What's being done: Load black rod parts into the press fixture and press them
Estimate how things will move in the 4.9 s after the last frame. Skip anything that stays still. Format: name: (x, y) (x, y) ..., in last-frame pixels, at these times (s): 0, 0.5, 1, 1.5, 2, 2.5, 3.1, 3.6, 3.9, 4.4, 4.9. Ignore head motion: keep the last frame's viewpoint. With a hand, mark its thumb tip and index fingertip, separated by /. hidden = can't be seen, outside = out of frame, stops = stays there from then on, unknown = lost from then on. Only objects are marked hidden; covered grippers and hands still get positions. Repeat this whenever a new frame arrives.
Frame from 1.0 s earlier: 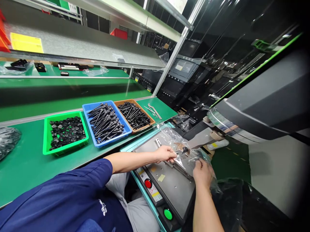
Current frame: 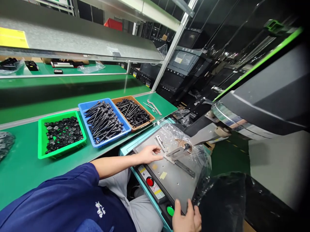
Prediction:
black plastic rod with round head: (179, 150) (179, 150) (179, 150) (179, 150) (179, 150) (179, 149) (179, 150) (179, 151) (179, 152) (179, 165) (167, 164)
small black round cap: (187, 146) (187, 146) hidden hidden hidden hidden hidden hidden hidden (183, 167) (176, 158)
left hand: (162, 159)/(161, 151) (136, 160)/(138, 147) (136, 160)/(137, 147) (137, 158)/(138, 147) (178, 165)/(172, 149) (174, 157)/(173, 156) (188, 154)/(189, 143) (188, 148)/(185, 135) (187, 145)/(184, 133) (168, 153)/(165, 139) (158, 177)/(159, 172)

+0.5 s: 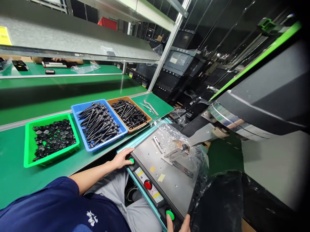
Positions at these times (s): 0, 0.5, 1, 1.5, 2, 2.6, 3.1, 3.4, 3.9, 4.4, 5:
black plastic rod with round head: (177, 151) (177, 151) (177, 151) (177, 151) (177, 151) (177, 152) (177, 153) (177, 153) (177, 168) (165, 167) (156, 161)
small black round cap: (185, 147) hidden hidden hidden hidden hidden hidden hidden (182, 170) (174, 160) (164, 154)
left hand: (133, 163)/(135, 150) (133, 163)/(134, 149) (134, 160)/(135, 149) (177, 167)/(170, 151) (172, 158)/(171, 158) (186, 156)/(187, 144) (186, 150)/(183, 135) (185, 147)/(181, 134) (166, 156)/(162, 140) (156, 181)/(157, 175) (148, 176)/(151, 173)

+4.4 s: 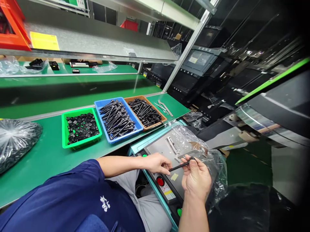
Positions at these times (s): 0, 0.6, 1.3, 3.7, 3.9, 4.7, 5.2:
black plastic rod with round head: (181, 166) (172, 159) hidden hidden hidden hidden hidden
small black round cap: (192, 160) (181, 153) hidden hidden hidden hidden hidden
black plastic rod with round head: hidden hidden hidden hidden (176, 198) (171, 188) (173, 180)
small black round cap: hidden hidden hidden (162, 157) (168, 161) (174, 174) (176, 173)
left hand: (171, 177)/(172, 172) (163, 171)/(166, 169) (107, 124)/(109, 123) (161, 162)/(163, 157) (167, 164)/(170, 161) (175, 172)/(177, 170) (178, 173)/(177, 172)
right hand: (190, 159)/(193, 158) (167, 155)/(172, 156) (156, 163)/(158, 158) unknown

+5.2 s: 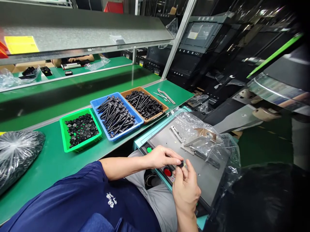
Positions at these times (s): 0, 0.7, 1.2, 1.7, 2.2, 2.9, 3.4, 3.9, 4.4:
black plastic rod with round head: (179, 171) (180, 174) (181, 181) (185, 178) (199, 175) hidden hidden hidden hidden
small black round cap: (181, 164) (182, 165) (186, 167) (189, 164) hidden hidden hidden hidden hidden
clear plastic film sheet: (208, 142) (208, 142) (208, 142) (208, 142) (215, 141) (199, 148) (201, 146) (200, 142) (199, 141)
left hand: (183, 164)/(182, 162) (184, 167)/(184, 165) (185, 176)/(190, 161) (194, 136)/(190, 139) (183, 129)/(181, 118) (165, 141)/(162, 129) stops
right hand: (178, 167)/(185, 161) (179, 169)/(186, 161) (184, 170)/(187, 163) (191, 163)/(190, 160) (209, 156)/(237, 164) (209, 148)/(212, 144) (214, 137)/(212, 134) (210, 132)/(210, 132) (214, 137)/(214, 133)

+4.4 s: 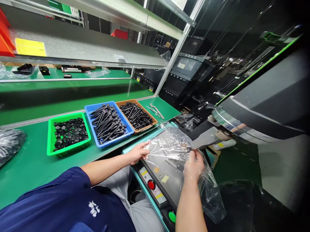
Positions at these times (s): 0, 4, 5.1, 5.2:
clear plastic film sheet: (180, 155) (185, 161) (181, 153) (181, 152)
left hand: (151, 153)/(150, 143) (148, 146)/(149, 139) (158, 149)/(159, 146) (159, 149)/(160, 146)
right hand: (192, 151)/(193, 149) (221, 200)/(231, 207) (184, 152)/(192, 150) (187, 149)/(190, 148)

